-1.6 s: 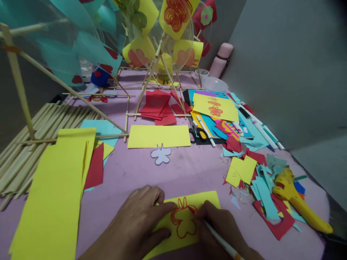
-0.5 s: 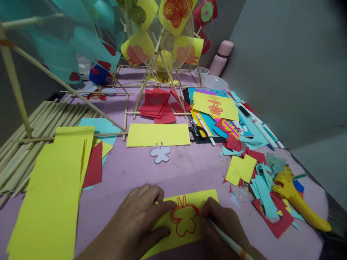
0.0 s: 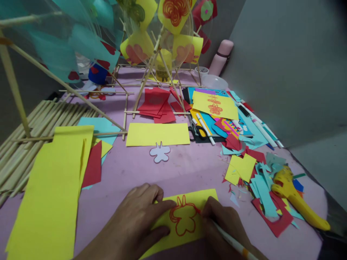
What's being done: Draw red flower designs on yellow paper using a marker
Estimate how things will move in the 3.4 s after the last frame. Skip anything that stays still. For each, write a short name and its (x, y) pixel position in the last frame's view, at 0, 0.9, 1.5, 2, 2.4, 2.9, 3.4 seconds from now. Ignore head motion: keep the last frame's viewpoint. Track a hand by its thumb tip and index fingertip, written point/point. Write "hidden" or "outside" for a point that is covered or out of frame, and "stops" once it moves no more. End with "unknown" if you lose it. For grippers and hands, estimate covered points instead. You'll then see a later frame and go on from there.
red marker with white barrel: (226, 236) (226, 238) (224, 239) (220, 241) (218, 241) stops
right hand: (207, 219)/(211, 224) (209, 225)/(212, 227) (208, 227)/(211, 230) (203, 231)/(206, 232) (202, 233)/(204, 233) (201, 233)/(202, 236) (201, 232)/(202, 237)

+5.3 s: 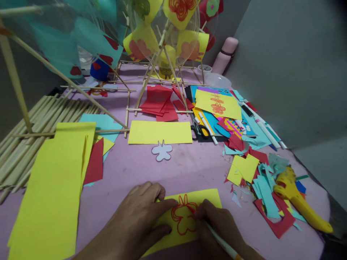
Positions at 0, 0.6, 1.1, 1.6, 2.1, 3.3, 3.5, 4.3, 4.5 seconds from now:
red marker with white barrel: (216, 235) (218, 235) (223, 236) (225, 237) (226, 238) (224, 240) (223, 241) (218, 243) (217, 243)
right hand: (202, 221)/(198, 225) (206, 219)/(200, 223) (207, 219)/(205, 224) (210, 219)/(209, 224) (212, 221)/(210, 227) (208, 225)/(210, 232) (206, 226)/(209, 233) (204, 232)/(202, 237) (204, 232)/(201, 237)

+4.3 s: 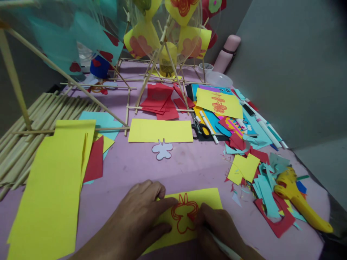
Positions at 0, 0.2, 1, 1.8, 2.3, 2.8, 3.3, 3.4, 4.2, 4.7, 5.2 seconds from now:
red marker with white barrel: (218, 242) (217, 241) (214, 236) (210, 234) (207, 235) (204, 235) (203, 235) (203, 235) (203, 237) (204, 237) (206, 236)
left hand: (168, 221)/(177, 207) (168, 221)/(177, 207) (166, 223)/(176, 208) (164, 224)/(175, 210) (163, 225)/(173, 214) (166, 223)/(175, 211) stops
right hand: (204, 231)/(201, 235) (203, 230)/(201, 235) (201, 221)/(196, 225) (198, 222)/(194, 227) (196, 222)/(190, 228) (194, 226)/(188, 229) (194, 226)/(187, 228) (194, 227)/(186, 230) (194, 227)/(186, 235) (193, 229)/(187, 236) (194, 226)/(189, 234)

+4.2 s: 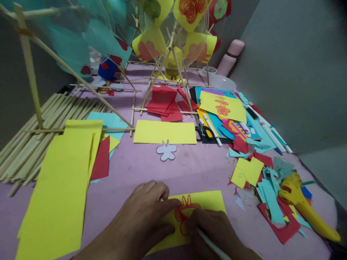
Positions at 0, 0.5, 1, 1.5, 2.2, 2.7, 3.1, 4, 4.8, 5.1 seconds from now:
red marker with white barrel: (207, 239) (207, 240) (210, 238) (213, 237) (218, 238) (224, 237) (219, 238) (219, 236) (225, 237) (227, 238)
right hand: (197, 229)/(189, 236) (196, 231)/(190, 237) (198, 228)/(192, 235) (199, 229)/(196, 236) (204, 231)/(202, 236) (208, 227)/(208, 234) (206, 225)/(200, 230) (206, 223)/(203, 229) (210, 222)/(211, 227) (210, 223)/(212, 226)

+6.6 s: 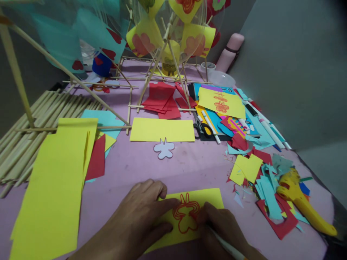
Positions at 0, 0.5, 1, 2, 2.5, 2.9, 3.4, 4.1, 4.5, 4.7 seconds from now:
red marker with white barrel: (218, 238) (217, 238) (216, 235) (211, 235) (208, 237) (207, 238) (210, 237) (217, 237) stops
right hand: (207, 228)/(204, 233) (206, 230)/(201, 235) (204, 223)/(200, 230) (200, 223)/(193, 229) (196, 223)/(189, 228) (197, 228)/(189, 231) (199, 227)/(191, 233) (206, 228)/(200, 233) (206, 227)/(203, 234) (205, 225)/(201, 234)

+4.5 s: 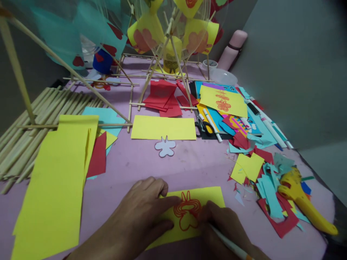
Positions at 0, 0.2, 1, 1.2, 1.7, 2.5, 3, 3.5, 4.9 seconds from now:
red marker with white barrel: (221, 235) (218, 234) (219, 234) (221, 233) (223, 235) (221, 236) (215, 234) (212, 234) (217, 236)
right hand: (206, 225)/(204, 231) (205, 222)/(202, 231) (206, 221)/(202, 229) (205, 219)/(206, 227) (207, 222)/(208, 226) (207, 225)/(203, 232) (202, 222)/(197, 228) (201, 225)/(194, 229) (204, 224)/(200, 232)

